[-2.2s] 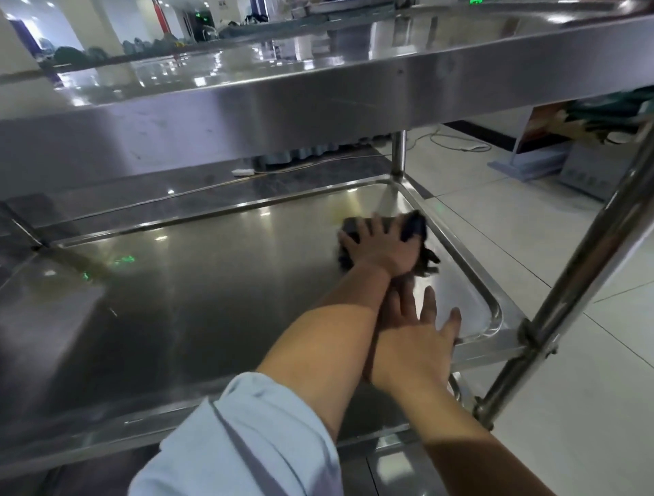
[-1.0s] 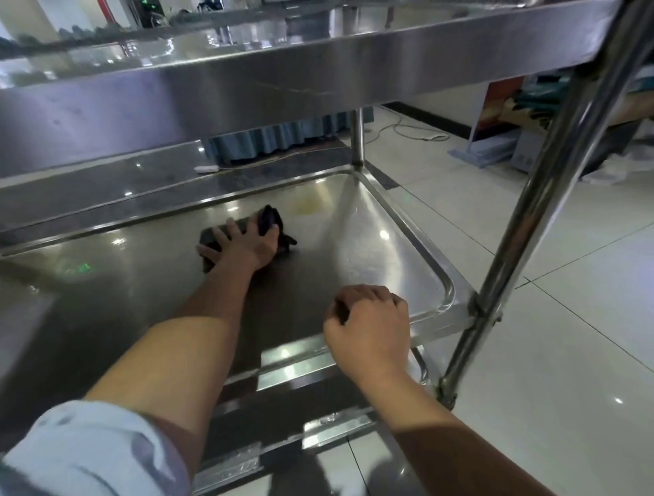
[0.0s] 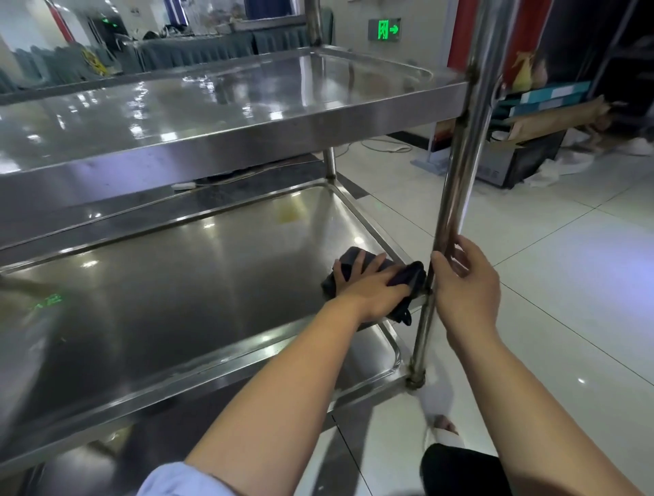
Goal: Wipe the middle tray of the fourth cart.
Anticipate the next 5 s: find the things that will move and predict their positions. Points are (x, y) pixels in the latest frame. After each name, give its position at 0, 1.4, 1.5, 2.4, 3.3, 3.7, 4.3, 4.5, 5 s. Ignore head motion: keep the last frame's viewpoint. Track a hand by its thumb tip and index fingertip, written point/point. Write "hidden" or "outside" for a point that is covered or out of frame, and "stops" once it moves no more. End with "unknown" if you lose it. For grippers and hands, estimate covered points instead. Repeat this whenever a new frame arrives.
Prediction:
dark gray folded cleaning cloth: (373, 280) (383, 268) (378, 279) (26, 397) (58, 394) (126, 368) (26, 328) outside outside
left hand: (406, 288)/(408, 265) (415, 272)/(415, 250) (411, 287)/(412, 262) (57, 384)/(45, 357) (91, 369)/(77, 348) (158, 349)/(151, 324) (55, 310)/(44, 297) outside outside
right hand: (436, 252)/(446, 233) (427, 238)/(433, 225) (426, 238)/(433, 226) (193, 348)/(222, 329) (215, 325)/(236, 305) (188, 334)/(203, 303) (190, 333)/(202, 300) (188, 336)/(200, 303) (187, 341)/(205, 314)

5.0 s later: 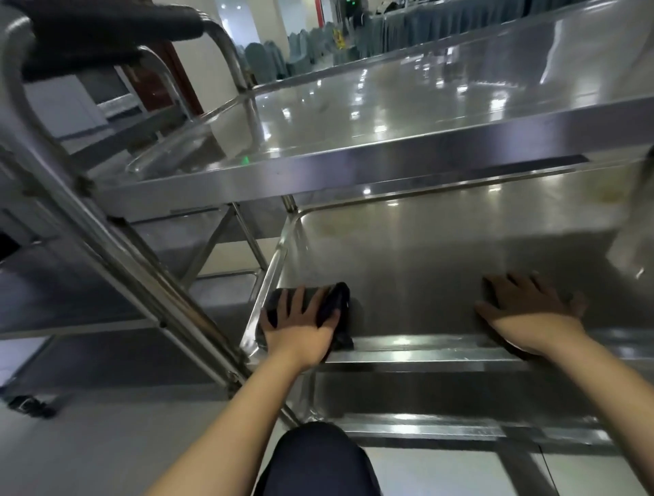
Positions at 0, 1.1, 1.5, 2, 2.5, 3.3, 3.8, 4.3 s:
dark gray folded cleaning cloth: (307, 315) (315, 222) (344, 245) (357, 295) (311, 232) (307, 227) (341, 202) (438, 206)
left hand: (337, 309)/(325, 285) (335, 215)/(319, 208) (366, 241)/(357, 225) (365, 319)/(361, 285) (333, 235)/(302, 236) (328, 238)/(300, 221) (363, 212)/(340, 200) (451, 217)/(436, 199)
right hand: (473, 298)/(483, 279) (399, 316)/(405, 294) (406, 318)/(406, 281) (413, 321)/(412, 295) (413, 323)/(413, 295) (414, 319)/(410, 293) (418, 320)/(398, 291) (410, 322)/(398, 290)

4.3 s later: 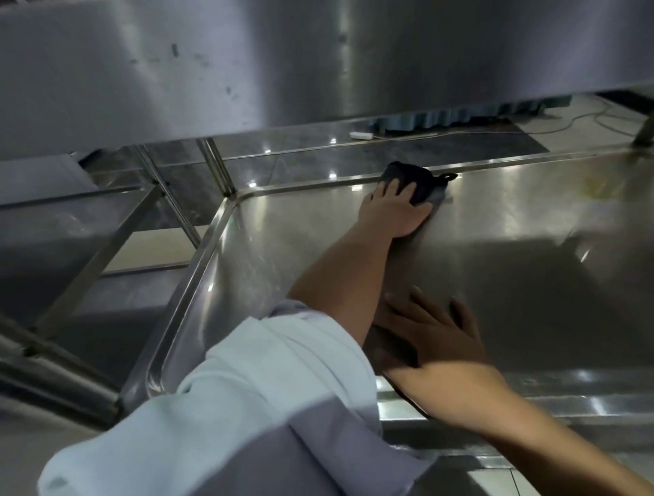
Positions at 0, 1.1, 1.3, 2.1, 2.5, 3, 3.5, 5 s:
dark gray folded cleaning cloth: (411, 192) (269, 206) (297, 190) (522, 210) (413, 250) (398, 270) (394, 267) (557, 178)
left hand: (427, 205)/(408, 184) (294, 216)/(266, 201) (324, 199)/(296, 187) (541, 233)/(518, 202) (436, 278)/(408, 241) (421, 300)/(395, 258) (411, 296)/(388, 256) (596, 203)/(550, 178)
right hand: (376, 353)/(361, 304) (582, 315)/(576, 277) (580, 317)/(567, 275) (552, 322)/(554, 281) (536, 333)/(536, 295) (544, 372)/(547, 313) outside outside

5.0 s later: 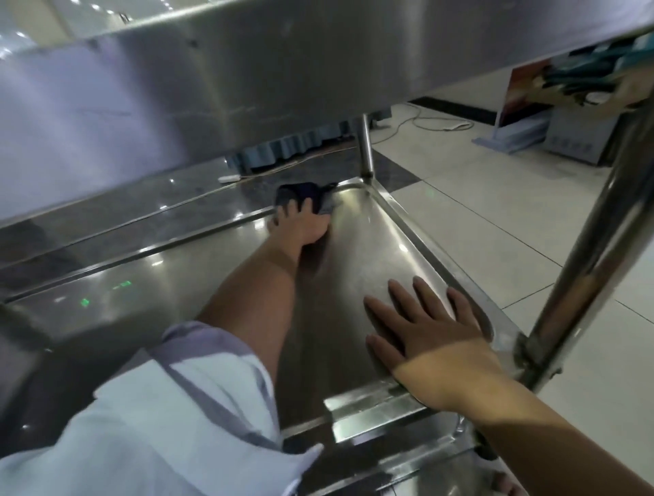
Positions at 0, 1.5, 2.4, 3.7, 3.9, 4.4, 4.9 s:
dark gray folded cleaning cloth: (304, 201) (304, 238) (308, 189) (296, 431) (217, 479) (220, 452) outside
left hand: (331, 215)/(306, 201) (312, 257)/(301, 239) (328, 201)/(309, 192) (274, 495)/(303, 410) outside/(214, 444) outside/(82, 490) outside/(101, 450)
right hand: (368, 329)/(366, 284) (368, 330)/(370, 286) (370, 321)/(374, 275) (355, 346)/(368, 329) outside/(216, 444) outside/(202, 426) outside/(217, 474)

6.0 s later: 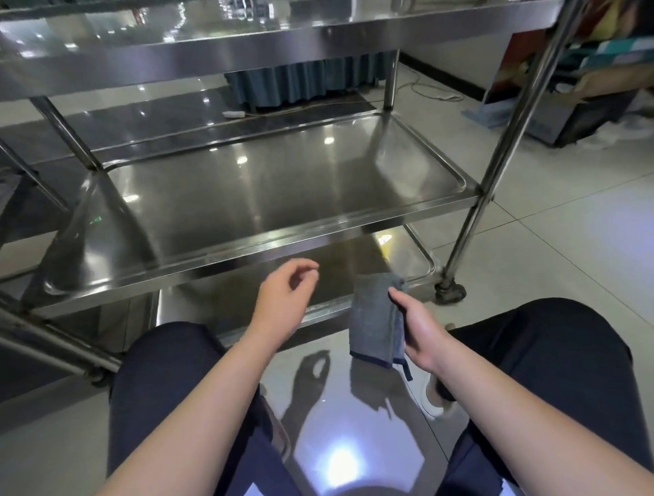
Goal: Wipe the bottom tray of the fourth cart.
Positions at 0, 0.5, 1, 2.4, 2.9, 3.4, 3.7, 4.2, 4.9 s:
dark gray folded cleaning cloth: (378, 319) (360, 314) (358, 320) (346, 317) (340, 324) (357, 323) (342, 306) (286, 332) (408, 270)
left hand: (316, 272)/(322, 267) (359, 307)/(367, 282) (346, 337)/(369, 288) (333, 278)/(358, 291) (321, 269)/(340, 292) (342, 279)/(347, 287) (323, 265)/(324, 270) (258, 298)/(256, 300) (289, 295)/(294, 284)
right hand: (386, 289)/(370, 301) (360, 310)/(358, 293) (360, 309)/(356, 298) (333, 344)/(331, 290) (347, 340)/(327, 285) (362, 340)/(345, 310) (356, 313)/(328, 296) (286, 325)/(272, 324) (393, 256)/(398, 267)

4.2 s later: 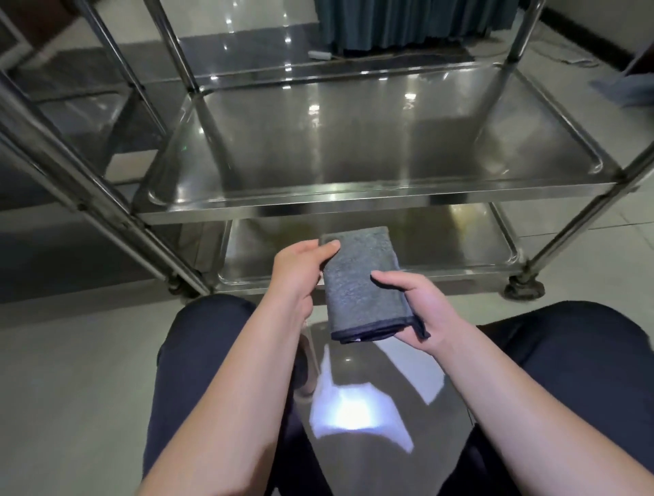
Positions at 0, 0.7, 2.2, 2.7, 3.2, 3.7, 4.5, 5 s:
dark gray folded cleaning cloth: (365, 284) (510, 251) (381, 270) (443, 242) (339, 258) (377, 258) (272, 269) (245, 262)
left hand: (342, 245)/(339, 246) (372, 249)/(377, 239) (313, 316)/(301, 271) (319, 315)/(311, 271) (312, 301)/(299, 266) (277, 305)/(252, 274) (293, 271)/(272, 262) (249, 255)/(238, 242)
right hand: (370, 277)/(351, 273) (498, 232)/(496, 245) (376, 286)/(366, 264) (416, 265)/(431, 233) (336, 287)/(322, 253) (356, 288)/(362, 252) (335, 261)/(342, 242) (335, 260)/(342, 241)

